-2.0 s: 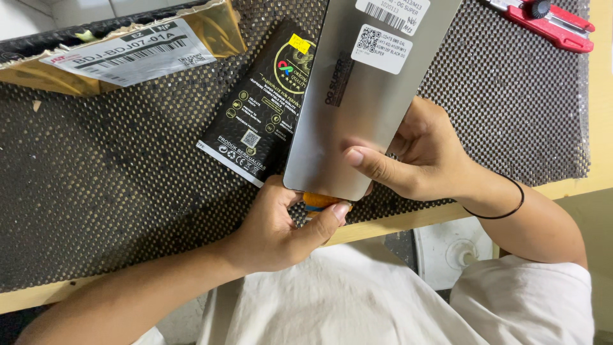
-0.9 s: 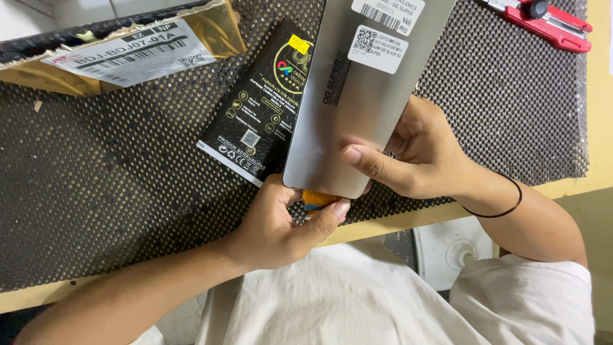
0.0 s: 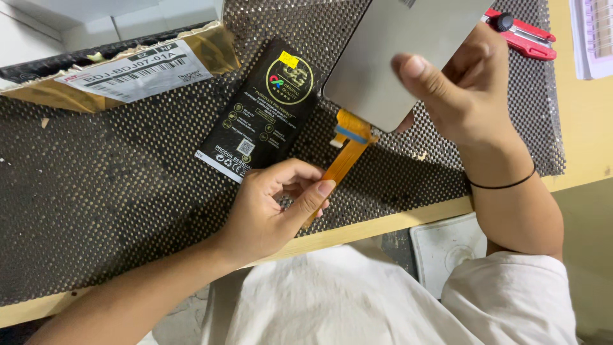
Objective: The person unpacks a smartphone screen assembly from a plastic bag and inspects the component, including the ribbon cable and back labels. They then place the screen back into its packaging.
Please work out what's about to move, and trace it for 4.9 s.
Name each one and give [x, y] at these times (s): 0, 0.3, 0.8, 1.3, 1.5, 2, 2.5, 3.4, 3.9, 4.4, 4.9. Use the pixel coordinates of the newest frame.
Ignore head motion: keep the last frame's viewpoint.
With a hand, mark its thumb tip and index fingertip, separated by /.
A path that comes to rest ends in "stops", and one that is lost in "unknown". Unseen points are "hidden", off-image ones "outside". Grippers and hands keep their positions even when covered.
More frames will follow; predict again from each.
silver phone screen with orange ribbon cable: [424, 21] [435, 21] [404, 50] [396, 57] [395, 55] [391, 31] [343, 72] [345, 74] [334, 103] [322, 125] [338, 69]
open gold and white box with shipping label: [113, 50] [113, 50] [113, 50] [113, 50] [113, 50] [113, 50] [113, 50] [113, 50] [113, 50] [113, 50] [62, 10]
left hand: [330, 189]/[326, 191] [334, 209]/[326, 184] [346, 266]/[347, 253] [347, 273]/[344, 252] [346, 276]/[344, 249] [285, 165]/[268, 142] [326, 177]/[320, 160] [321, 183]/[315, 156] [329, 181]/[325, 161] [333, 189]/[313, 180] outside/[5, 10]
right hand: [402, 59]/[470, 74] [439, 27]/[491, 57] [414, 47]/[439, 21] [409, 52]/[428, 25] [408, 54]/[428, 18] [368, 91]/[371, 68] [337, 134]/[333, 111] [327, 141]/[328, 122] [325, 160]/[335, 144] [320, 170]/[325, 157] [337, 119]/[324, 94]

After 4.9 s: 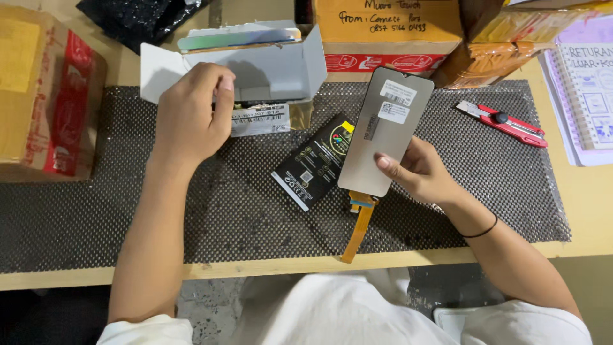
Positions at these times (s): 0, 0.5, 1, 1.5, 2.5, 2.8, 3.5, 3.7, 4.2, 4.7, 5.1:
silver phone screen with orange ribbon cable: [385, 132] [389, 136] [387, 135] [387, 135] [426, 133] [415, 136] [407, 139] [416, 137] [412, 140] [396, 142] [420, 134]
open gold and white box with shipping label: [244, 86] [241, 105] [254, 132] [250, 114] [241, 88] stops
left hand: [225, 81]/[230, 84] [236, 95]/[227, 101] [240, 132]/[236, 137] [245, 108]/[239, 114] [379, 230]/[361, 213] [384, 224]/[386, 216] [381, 210]/[387, 213] [383, 216]/[389, 214] [377, 212]/[377, 216] [393, 232]/[397, 232] [384, 223]/[380, 224]
right hand: [382, 162]/[373, 147] [384, 166]/[380, 154] [382, 164]/[380, 158] [383, 165]/[379, 156] [409, 170]/[410, 161] [398, 172]/[400, 165] [390, 176]/[389, 173] [396, 176]/[398, 173] [393, 177]/[391, 177] [399, 168]/[386, 167] [401, 172]/[408, 169]

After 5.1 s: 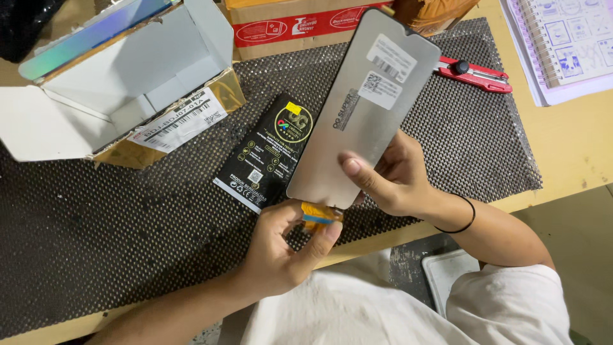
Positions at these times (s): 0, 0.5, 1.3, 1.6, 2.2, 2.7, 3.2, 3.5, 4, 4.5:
silver phone screen with orange ribbon cable: [362, 111] [361, 121] [331, 116] [346, 108] [347, 113] [345, 115] [353, 124] [375, 93] [429, 29] [405, 60]
left hand: [337, 227]/[335, 225] [329, 209]/[332, 201] [332, 211]/[336, 210] [337, 208]/[335, 211] [326, 207]/[322, 216] [327, 206]/[324, 211] [336, 212]/[336, 205] [330, 208]/[337, 216] [312, 207]/[317, 179] [335, 258]/[334, 240]
right hand: [348, 160]/[356, 154] [341, 172]/[345, 171] [331, 148]/[325, 136] [336, 149]/[339, 144] [337, 158]/[341, 149] [334, 160]/[340, 155] [338, 170]/[344, 173] [360, 135]/[358, 125] [408, 65]/[410, 55] [408, 75]/[409, 63]

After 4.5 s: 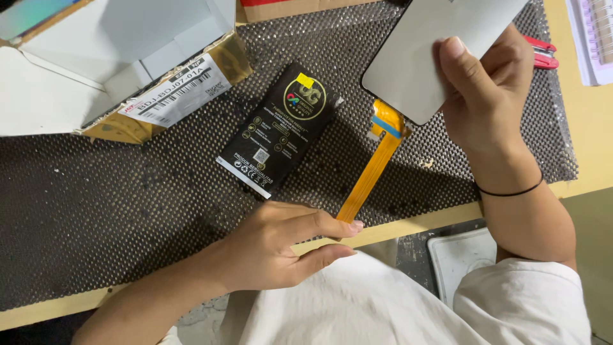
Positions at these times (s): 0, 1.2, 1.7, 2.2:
silver phone screen with orange ribbon cable: [452, 24] [370, 72] [315, 160] [305, 200]
left hand: [350, 254]/[350, 235] [349, 247]/[354, 237] [338, 260]/[341, 257] [343, 256]/[325, 228]
right hand: [450, 43]/[451, 28] [363, 118]/[366, 108] [347, 171]/[339, 194] [327, 190]/[330, 222]

